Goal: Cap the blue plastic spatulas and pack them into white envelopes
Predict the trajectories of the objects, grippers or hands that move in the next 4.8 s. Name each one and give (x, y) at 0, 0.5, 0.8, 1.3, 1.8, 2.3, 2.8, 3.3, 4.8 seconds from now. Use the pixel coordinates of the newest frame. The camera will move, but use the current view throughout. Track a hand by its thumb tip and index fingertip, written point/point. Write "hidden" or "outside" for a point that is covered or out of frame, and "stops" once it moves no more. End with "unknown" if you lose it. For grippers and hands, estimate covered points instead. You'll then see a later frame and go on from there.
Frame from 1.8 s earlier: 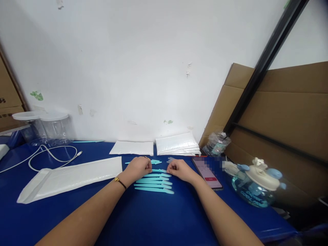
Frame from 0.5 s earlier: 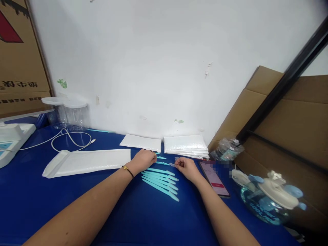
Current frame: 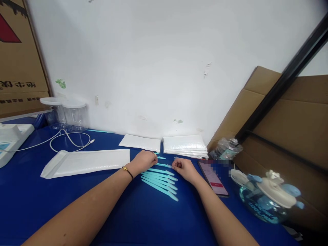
bunch of blue spatulas: (160, 182) (160, 182) (160, 182) (160, 182) (160, 182) (160, 182) (160, 182) (160, 182) (169, 192)
blue plastic spatula: (158, 157) (155, 158) (156, 161) (157, 163) (158, 163) (161, 168) (161, 168) (161, 168) hidden
clear plastic cap: hidden (177, 160) (175, 163) (173, 164) (171, 165) (173, 169) (173, 169) (173, 169) hidden
clear plastic cap: hidden hidden hidden hidden hidden (176, 159) (175, 159) (170, 164) hidden
left hand: (156, 161)/(155, 165) (153, 159)/(153, 158) (156, 159)/(153, 162) (156, 162)/(154, 162) (157, 162)/(155, 163) (159, 161)/(156, 158) (152, 160)/(151, 161) (156, 161)/(155, 162) (167, 196)/(167, 188)
right hand: (175, 168)/(173, 168) (182, 162)/(180, 160) (178, 163)/(176, 165) (177, 164)/(175, 166) (175, 165)/(173, 166) (179, 161)/(176, 161) (178, 161)/(176, 162) (174, 164)/(173, 166) (177, 197)/(171, 188)

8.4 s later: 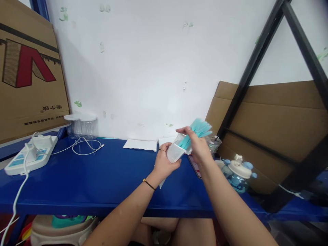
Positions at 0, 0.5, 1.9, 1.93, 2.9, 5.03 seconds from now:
white padded envelope: (172, 156) (168, 153) (165, 149) (165, 147) (141, 144) hidden
stack of white envelopes: (165, 143) (165, 143) (165, 143) (165, 143) (177, 145) (131, 137)
left hand: (179, 160)/(172, 145) (176, 160)/(167, 143) (167, 156)/(169, 153) (166, 155)/(169, 151) (145, 148)/(143, 141) (115, 136)/(110, 136)
right hand: (187, 128)/(180, 132) (172, 133)/(170, 133) (176, 146)/(172, 137) (176, 145)/(172, 136) (185, 137)/(188, 141) (146, 132)/(151, 133)

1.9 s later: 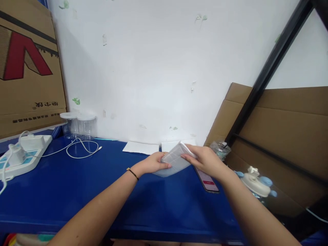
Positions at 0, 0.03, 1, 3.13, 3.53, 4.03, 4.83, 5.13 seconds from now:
white padded envelope: (173, 161) (173, 158) (142, 149) hidden hidden hidden hidden hidden
stack of white envelopes: (169, 146) (169, 146) (181, 150) (131, 140) (132, 139) stops
white padded envelope: hidden hidden hidden (148, 177) (148, 177) (149, 169) (159, 157) (162, 155)
left hand: (173, 167)/(175, 163) (172, 165)/(175, 160) (147, 152)/(145, 144) (115, 138)/(109, 138) (123, 139)/(114, 130) (143, 179)/(149, 155) (148, 159)/(159, 147) (149, 159)/(158, 147)
right hand: (185, 157)/(181, 145) (185, 155)/(180, 143) (190, 142)/(194, 146) (148, 136)/(154, 136) (165, 183)/(164, 167) (168, 170)/(167, 175) (177, 154)/(173, 156) (180, 153)/(176, 152)

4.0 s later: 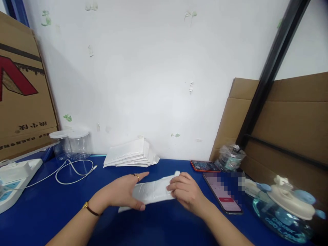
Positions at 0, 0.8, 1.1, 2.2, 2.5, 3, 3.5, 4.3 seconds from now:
white padded envelope: (151, 191) (161, 173) (164, 171) (157, 178) (151, 176) (134, 158) (99, 185) (89, 192)
bunch of blue spatulas: hidden hidden hidden hidden (182, 193) (173, 190) (174, 195) (176, 200)
left hand: (143, 209)/(149, 172) (149, 178)/(161, 161) (150, 178)/(160, 160) (151, 186)/(163, 174) (146, 185)/(161, 171) (131, 169)/(148, 159) (81, 195)/(107, 174) (177, 214)/(173, 189)
right hand: (174, 192)/(173, 199) (183, 168)/(178, 170) (187, 166)/(181, 165) (188, 169)/(181, 169) (177, 178)/(173, 178) (177, 180)/(172, 179) (183, 182)/(180, 176) (187, 215)/(179, 193)

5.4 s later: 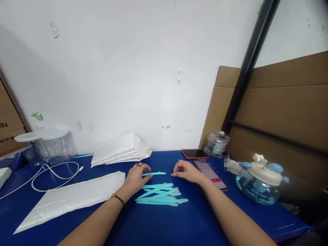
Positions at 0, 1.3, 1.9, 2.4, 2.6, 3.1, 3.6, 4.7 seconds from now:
blue plastic spatula: hidden (158, 186) (159, 177) (158, 177) (158, 177) hidden hidden hidden
blue plastic spatula: hidden hidden hidden (161, 193) (159, 184) (155, 173) hidden hidden
left hand: (151, 175)/(150, 172) (147, 176)/(146, 177) (149, 177)/(148, 178) (159, 191)/(155, 188) (156, 187)/(153, 187) (148, 172)/(148, 176) (156, 189)/(153, 188) (154, 193)/(152, 193)
right hand: (173, 176)/(175, 174) (176, 175)/(177, 176) (172, 178)/(174, 180) (174, 195)/(173, 189) (173, 186)/(173, 183) (177, 175)/(177, 176) (174, 192)/(175, 188) (169, 190)/(169, 184)

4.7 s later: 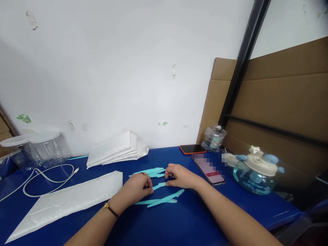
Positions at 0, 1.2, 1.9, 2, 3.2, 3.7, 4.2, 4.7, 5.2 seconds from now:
blue plastic spatula: hidden (156, 201) (156, 175) (155, 175) hidden hidden hidden hidden hidden
blue plastic spatula: hidden hidden hidden hidden (153, 169) (155, 182) (154, 198) stops
clear plastic cap: hidden hidden hidden hidden (168, 163) (167, 179) (169, 199) stops
left hand: (153, 191)/(150, 191) (148, 176)/(148, 174) (152, 178)/(149, 180) (150, 174)/(148, 177) (148, 172)/(148, 174) (152, 186)/(152, 187) (145, 181)/(148, 180) (145, 175)/(145, 176) (145, 173)/(145, 174)
right hand: (168, 187)/(167, 181) (178, 173)/(178, 172) (175, 174)/(176, 174) (176, 167)/(175, 166) (171, 164)/(174, 163) (167, 181)/(169, 179) (179, 174)/(179, 173) (172, 167)/(174, 167) (172, 162)/(172, 163)

